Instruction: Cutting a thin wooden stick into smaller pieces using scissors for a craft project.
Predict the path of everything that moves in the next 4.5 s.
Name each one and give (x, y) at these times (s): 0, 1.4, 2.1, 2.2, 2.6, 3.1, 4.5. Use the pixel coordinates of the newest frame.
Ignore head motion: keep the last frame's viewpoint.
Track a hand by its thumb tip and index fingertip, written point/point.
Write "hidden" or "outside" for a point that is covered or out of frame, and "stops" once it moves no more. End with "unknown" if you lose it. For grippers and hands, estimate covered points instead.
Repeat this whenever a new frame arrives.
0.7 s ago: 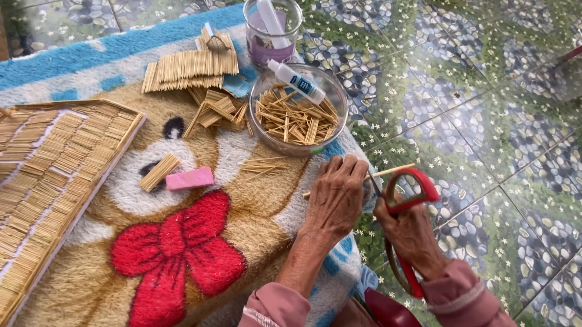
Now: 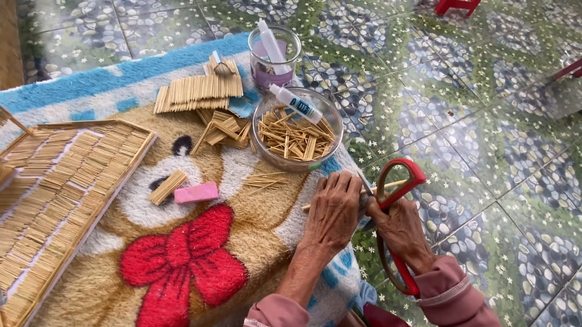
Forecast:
red-handled scissors: (382, 205) (380, 211) (460, 234) (471, 220) (299, 220) (219, 241) (225, 247)
long thin wooden stick: (362, 193) (360, 196) (371, 196) (373, 195) (100, 278) outside outside
left hand: (367, 197)/(355, 196) (357, 197)/(359, 194) (361, 193)/(358, 195) (354, 199)/(354, 204) outside outside outside
right hand: (366, 203)/(373, 220) (366, 200)/(374, 223) (456, 214)/(451, 224) (466, 208)/(463, 211) (284, 231)/(289, 211) (206, 265)/(230, 240) outside

